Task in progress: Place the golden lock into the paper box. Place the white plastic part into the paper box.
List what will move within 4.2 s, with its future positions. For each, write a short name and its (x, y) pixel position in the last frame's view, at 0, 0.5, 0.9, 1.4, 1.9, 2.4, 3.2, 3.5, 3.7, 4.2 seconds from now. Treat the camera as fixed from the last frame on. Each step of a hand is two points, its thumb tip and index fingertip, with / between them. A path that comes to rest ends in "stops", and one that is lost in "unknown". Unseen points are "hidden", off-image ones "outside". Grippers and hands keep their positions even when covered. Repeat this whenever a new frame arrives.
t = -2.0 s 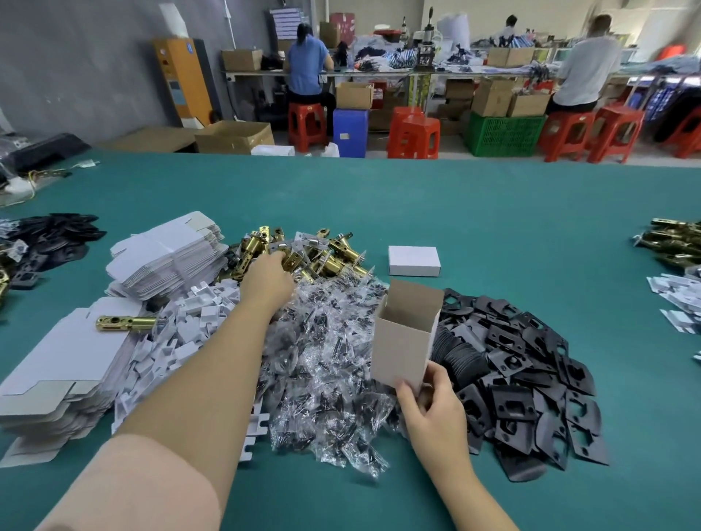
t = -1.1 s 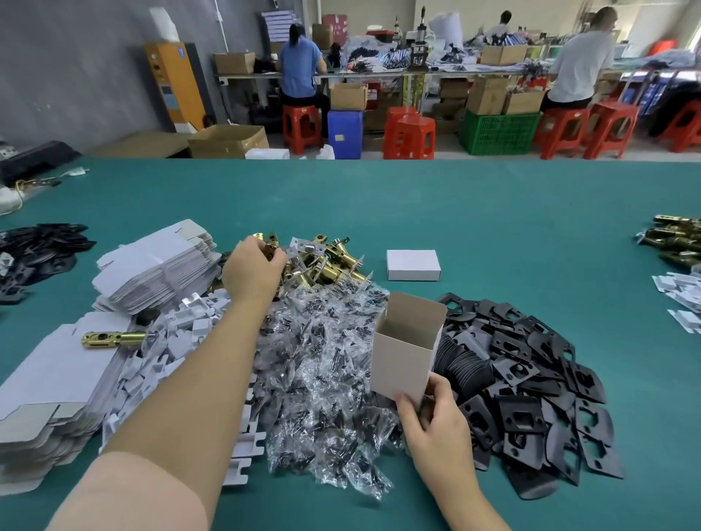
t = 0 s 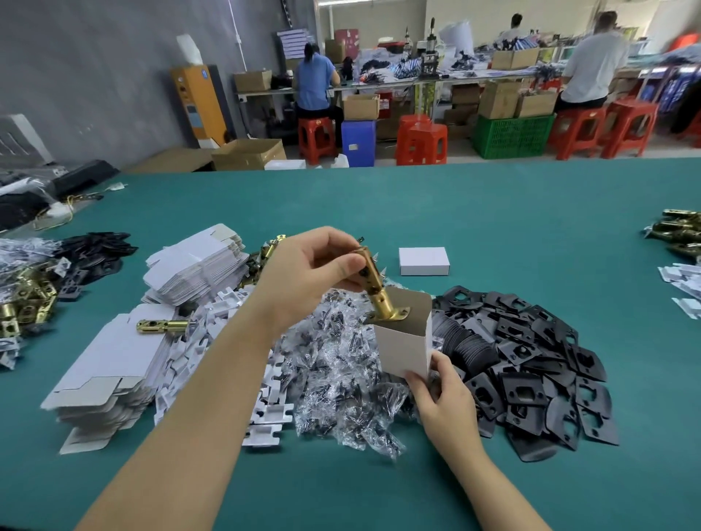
small white paper box: (404, 339) (401, 342) (403, 344) (401, 342) (401, 347) (385, 344) (381, 339) (389, 341) stops
golden lock latch: (378, 288) (398, 303) (410, 320) hidden hidden hidden hidden hidden hidden hidden
left hand: (360, 262)/(361, 256) (397, 281)/(395, 272) (413, 319)/(405, 311) (397, 316)/(394, 318) (386, 366)/(396, 328) (383, 366)/(385, 344) (378, 366)/(376, 351) (316, 332)/(325, 328) (276, 340)/(273, 342) (262, 317)/(275, 307)
right hand: (406, 375)/(415, 357) (406, 376)/(413, 356) (406, 377)/(413, 361) (406, 380)/(412, 363) (410, 385)/(414, 353) (412, 377)/(420, 338) (399, 360)/(402, 331) (401, 367)/(409, 346) stops

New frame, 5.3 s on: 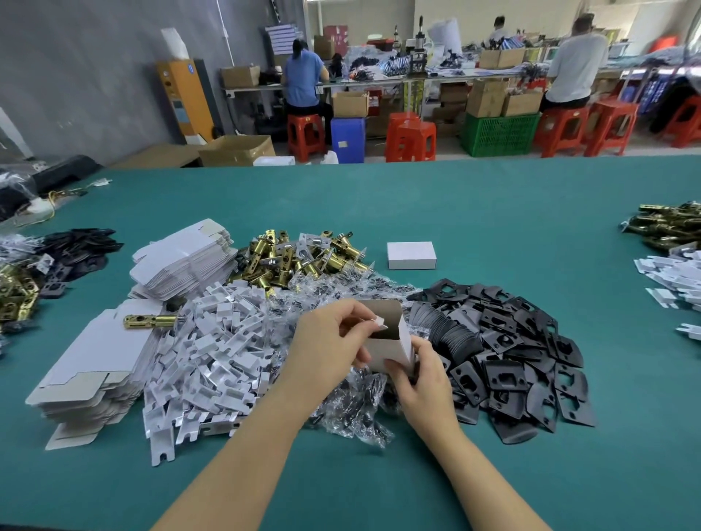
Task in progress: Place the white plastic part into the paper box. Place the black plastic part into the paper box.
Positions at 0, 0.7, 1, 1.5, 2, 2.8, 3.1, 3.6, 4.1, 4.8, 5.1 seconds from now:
black plastic plate: hidden hidden hidden hidden hidden (478, 304) (447, 290) (412, 283) (398, 278) (390, 304) (394, 329)
left hand: (375, 325)/(378, 324) (384, 306)/(385, 308) (395, 316)/(400, 317) (380, 356)/(388, 325) (379, 357)/(376, 333) (377, 358)/(374, 333) (377, 358)/(375, 334) (380, 358)/(379, 335) (381, 356)/(379, 334) (386, 358)/(385, 334) (389, 371)/(389, 340)
right hand: (389, 361)/(399, 342) (392, 358)/(399, 336) (392, 357)/(399, 338) (396, 356)/(399, 333) (498, 356)/(485, 344) (482, 300)/(475, 291) (451, 276)/(450, 286) (419, 272)/(415, 273) (405, 271)/(407, 277) (398, 293)/(384, 289) (400, 309)/(380, 314)

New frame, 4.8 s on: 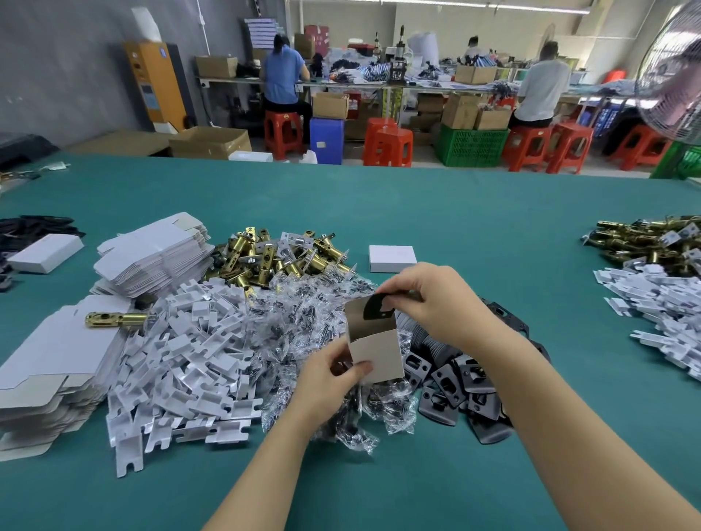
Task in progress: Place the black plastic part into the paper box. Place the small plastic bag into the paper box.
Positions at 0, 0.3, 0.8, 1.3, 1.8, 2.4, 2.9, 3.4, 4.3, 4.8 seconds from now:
small white paper box: (375, 342) (377, 346) (378, 343) (377, 332) (394, 328) (385, 344) (390, 346) (398, 347) (390, 338) (389, 340)
black plastic plate: (379, 307) (381, 332) hidden hidden hidden hidden hidden hidden hidden hidden
small clear plastic bag: hidden hidden hidden hidden hidden hidden (388, 316) (405, 333) hidden hidden
left hand: (370, 361)/(371, 336) (373, 373)/(374, 343) (373, 373)/(375, 344) (373, 367)/(376, 336) (320, 323)/(318, 316) (280, 321)/(279, 327) (364, 313)/(373, 313) (401, 321)/(403, 316) (364, 312)/(371, 300) (355, 311)/(384, 308)
right hand: (387, 296)/(373, 292) (387, 312)/(367, 316) (390, 326)/(376, 329) (393, 344)/(400, 301) (393, 350)/(401, 334) (387, 365)/(394, 345) (389, 363)/(396, 345) (390, 364)/(395, 347) (397, 365)/(419, 327) (399, 365)/(416, 324)

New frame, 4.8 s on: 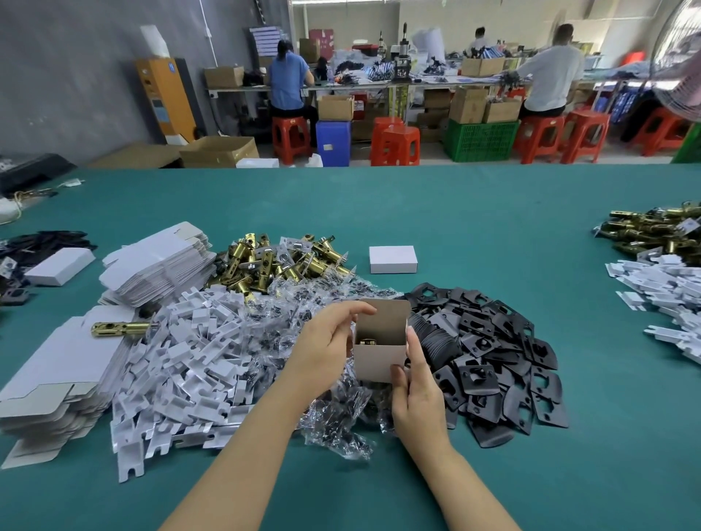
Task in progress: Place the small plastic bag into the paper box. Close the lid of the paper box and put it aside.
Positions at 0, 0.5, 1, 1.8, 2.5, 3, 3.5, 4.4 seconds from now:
small white paper box: (381, 343) (380, 347) (377, 349) (372, 349) (377, 356) (375, 361) stops
left hand: (346, 315)/(375, 310) (367, 329)/(372, 322) (362, 332)/(377, 307) (358, 320)/(374, 306) (366, 314)/(385, 316) (373, 343)/(387, 328) (367, 342)/(389, 327) (373, 337)/(384, 318)
right hand: (395, 368)/(408, 326) (390, 369)/(393, 341) (390, 369)/(399, 328) (387, 371)/(393, 331) (393, 374)/(394, 340) (390, 369)/(404, 335) (390, 348)/(384, 322) (385, 358)/(388, 332)

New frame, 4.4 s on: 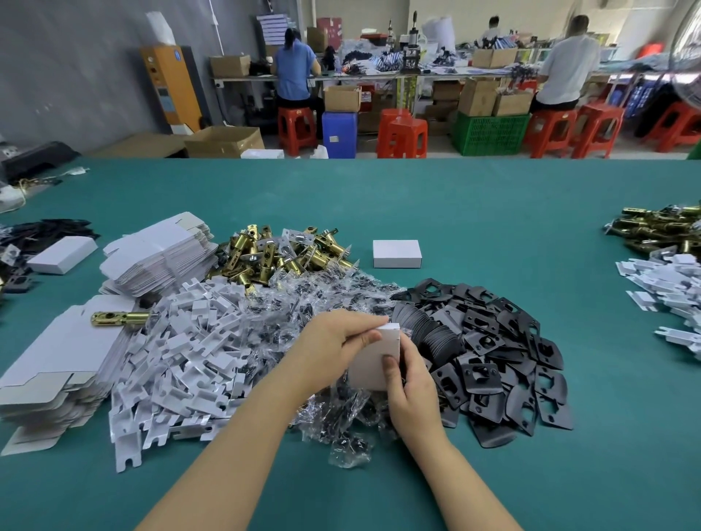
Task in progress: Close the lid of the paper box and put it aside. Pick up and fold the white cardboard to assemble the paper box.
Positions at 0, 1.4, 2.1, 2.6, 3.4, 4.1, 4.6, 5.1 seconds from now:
small white paper box: (375, 358) (379, 359) (360, 268) (394, 244) stops
white cardboard box blank: (60, 350) (60, 350) (60, 350) (60, 350) (60, 350) (60, 350) (60, 350) (73, 336)
left hand: (374, 332)/(386, 314) (371, 339)/(387, 315) (329, 272)/(336, 275) (378, 237)/(368, 246) (381, 255)/(379, 243) (288, 311)/(292, 311) (107, 356)/(102, 344) (93, 346)/(34, 346)
right hand: (386, 354)/(389, 328) (393, 353)/(387, 336) (406, 344)/(404, 327) (373, 359)/(377, 341) (376, 358)/(373, 346) (380, 362)/(378, 353) (380, 369)/(376, 366) (380, 365)/(377, 365)

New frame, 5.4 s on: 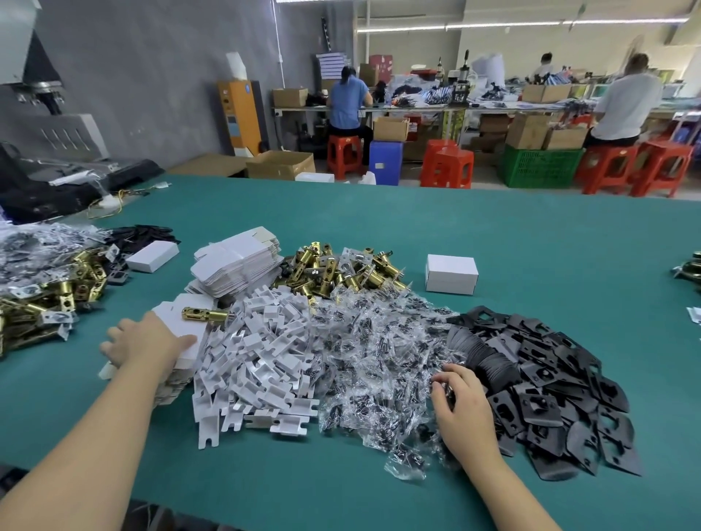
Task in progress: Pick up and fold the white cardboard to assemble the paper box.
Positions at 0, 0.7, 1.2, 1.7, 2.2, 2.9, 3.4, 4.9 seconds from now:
white cardboard box blank: (179, 325) (167, 302) (335, 313) (424, 370) (431, 388) (439, 356) (440, 364) (442, 333)
left hand: (195, 335)/(147, 331) (150, 308)/(145, 306) (317, 291)/(327, 277) (421, 362)/(402, 313) (429, 357)/(400, 310) (417, 349)/(409, 305) (420, 348)/(422, 350) (438, 343)/(410, 319)
right hand: (435, 385)/(431, 383) (435, 386)/(431, 383) (440, 363)/(435, 369) (444, 333)/(400, 335) (431, 347)/(394, 350) (401, 370)/(460, 319) (406, 392)/(460, 327) (418, 372)/(480, 320)

